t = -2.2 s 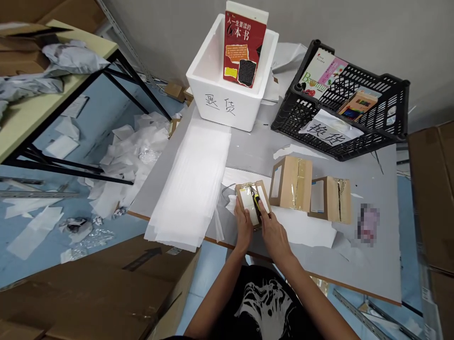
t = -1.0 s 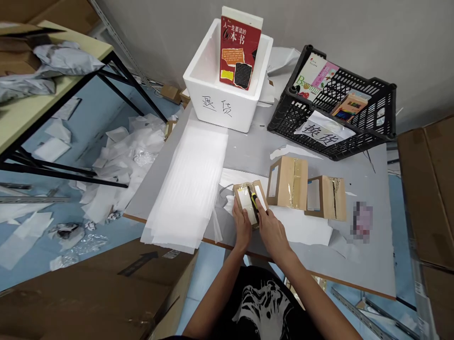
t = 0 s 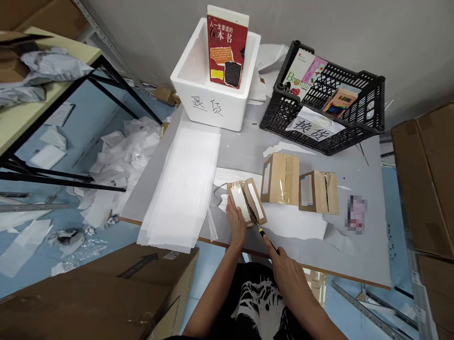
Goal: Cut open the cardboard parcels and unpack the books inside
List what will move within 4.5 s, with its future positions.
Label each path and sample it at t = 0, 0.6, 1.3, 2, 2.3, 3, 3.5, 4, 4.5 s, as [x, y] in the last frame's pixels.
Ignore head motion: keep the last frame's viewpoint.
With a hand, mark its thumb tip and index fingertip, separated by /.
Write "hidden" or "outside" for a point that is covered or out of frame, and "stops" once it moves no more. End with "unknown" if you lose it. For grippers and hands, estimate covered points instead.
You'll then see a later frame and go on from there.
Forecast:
small cardboard parcel with white labels: [246, 201] [247, 203] [245, 206] [239, 207] [240, 205] [241, 198] [246, 197] stops
yellow and black utility knife: [263, 235] [304, 237] [276, 216] [250, 212] [255, 212] [266, 199] stops
left hand: [238, 206]/[228, 196] [259, 213]/[265, 211] [234, 222]/[237, 183] [228, 222]/[228, 186] [234, 223]/[229, 185] [242, 203]/[232, 184] [236, 196]/[233, 183] [235, 195]/[231, 189] [229, 193]/[230, 197]
right hand: [286, 263]/[264, 236] [311, 256]/[308, 232] [285, 229]/[278, 210] [258, 220]/[251, 205] [264, 223]/[257, 207] [272, 208]/[268, 194] [278, 213]/[273, 199] [272, 211]/[268, 197] [274, 214]/[269, 199]

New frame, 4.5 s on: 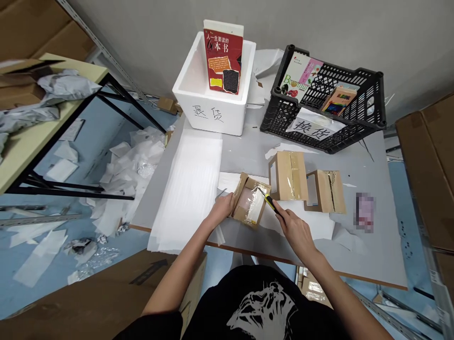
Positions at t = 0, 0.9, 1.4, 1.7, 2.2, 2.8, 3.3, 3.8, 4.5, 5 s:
small cardboard parcel with white labels: [250, 200] [247, 203] [247, 209] [243, 215] [239, 216] [238, 218] stops
yellow and black utility knife: [272, 204] [279, 211] [284, 207] [287, 217] [274, 209] [269, 209] [269, 219] [268, 219] [267, 219] [274, 230]
left hand: [234, 197]/[234, 201] [258, 191]/[245, 192] [252, 203]/[249, 207] [258, 211]/[248, 216] [253, 211]/[250, 211] stops
right hand: [278, 216]/[274, 201] [283, 222]/[282, 208] [291, 217]/[286, 206] [297, 221]/[287, 208] [287, 213]/[276, 203] [284, 213]/[272, 204] [286, 230]/[274, 218] [282, 231]/[273, 218] [287, 235]/[265, 219] [298, 247]/[274, 229]

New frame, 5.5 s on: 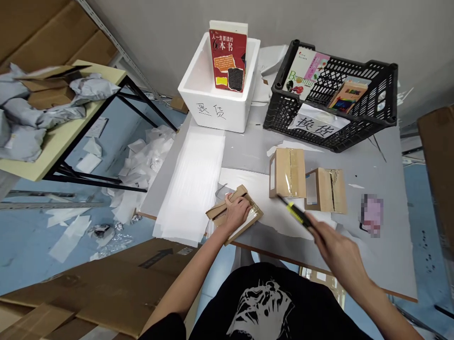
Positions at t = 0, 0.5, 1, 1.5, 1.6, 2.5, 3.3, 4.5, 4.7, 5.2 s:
yellow and black utility knife: [298, 215] [293, 185] [293, 185] [293, 185] [293, 185] [293, 185] [286, 177] [261, 205] [255, 203] [260, 203]
left hand: [249, 206]/[248, 210] [256, 215]/[251, 211] [256, 218]/[254, 216] [253, 216]/[251, 213] [254, 217]/[252, 214] [242, 230]/[242, 232] [223, 212]/[219, 199] [237, 207]/[234, 192] stops
right hand: [307, 229]/[302, 210] [272, 188]/[273, 174] [245, 197]/[247, 193] [249, 198]/[250, 192] [250, 198]/[250, 192] [262, 211]/[262, 206] [285, 194]/[291, 180] [275, 200]/[257, 201] [270, 199]/[251, 201] [277, 200]/[255, 201]

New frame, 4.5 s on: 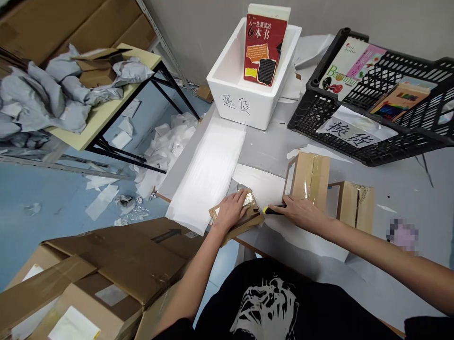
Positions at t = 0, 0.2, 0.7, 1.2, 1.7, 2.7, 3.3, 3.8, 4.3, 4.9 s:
yellow and black utility knife: [273, 210] [267, 206] [272, 207] [275, 204] [283, 197] [316, 187] stops
small pink book with colourful cover: hidden hidden hidden hidden hidden hidden [246, 215] [245, 214] [247, 210] [240, 208]
left hand: [248, 206]/[247, 191] [248, 203]/[246, 190] [247, 204]/[247, 191] [247, 205]/[249, 193] [243, 203]/[244, 193] [240, 195]/[245, 185] [238, 188]/[240, 190] [235, 189]/[236, 180] [245, 234]/[240, 231] [227, 222]/[222, 222]
right hand: [290, 207]/[270, 204] [284, 206]/[264, 204] [291, 208]/[268, 204] [296, 204]/[270, 200] [305, 197]/[281, 191] [259, 214]/[266, 195] [265, 213]/[266, 202] [263, 202]/[260, 192] [263, 193]/[263, 195] [266, 194]/[263, 196]

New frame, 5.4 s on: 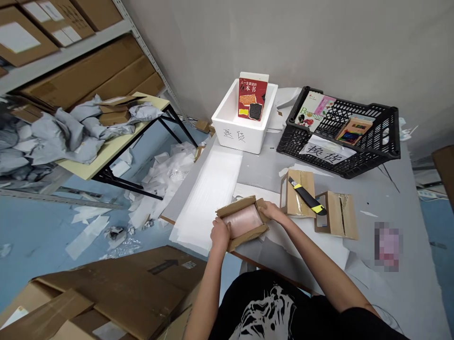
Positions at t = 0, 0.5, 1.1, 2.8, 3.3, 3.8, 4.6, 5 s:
small cardboard parcel with white labels: [242, 223] [244, 182] [250, 183] [248, 186] [253, 190] [248, 217] [266, 222] [271, 224]
small pink book with colourful cover: [243, 222] hidden hidden hidden hidden [255, 188] stops
left hand: [226, 223]/[222, 220] [228, 185]/[224, 175] [236, 186]/[231, 174] [235, 179]/[239, 181] [233, 181]/[236, 178] unknown
right hand: [259, 208]/[258, 206] [266, 195]/[261, 187] [272, 202]/[263, 194] [272, 187]/[276, 179] [279, 186]/[278, 177] [280, 204]/[278, 204] [298, 219]/[295, 220] [309, 202]/[310, 192]

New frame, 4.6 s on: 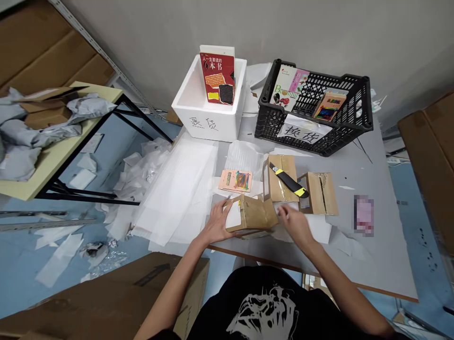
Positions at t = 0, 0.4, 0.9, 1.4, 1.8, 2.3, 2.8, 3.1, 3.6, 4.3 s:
small cardboard parcel with white labels: [248, 215] [254, 216] [255, 216] [257, 216] stops
yellow and black utility knife: [289, 181] [285, 177] [286, 207] [282, 210] [285, 212] [284, 210] [284, 211] [286, 213] [289, 220] [301, 232]
left hand: [238, 234]/[233, 199] [245, 234]/[235, 201] [254, 232]/[243, 204] [257, 231]/[246, 204] [259, 231]/[247, 205] [258, 230]/[247, 205] [258, 231]/[248, 205] [259, 231]/[249, 206] [260, 231]/[250, 207] [261, 230]/[252, 208]
right hand: [280, 207]/[278, 209] [290, 187]/[291, 177] [294, 211]/[283, 198] [290, 212]/[279, 204] [292, 213]/[281, 205] [293, 213]/[282, 205] [294, 214]/[281, 207] [296, 216]/[283, 208] [300, 226]/[289, 215] [318, 243]/[303, 225]

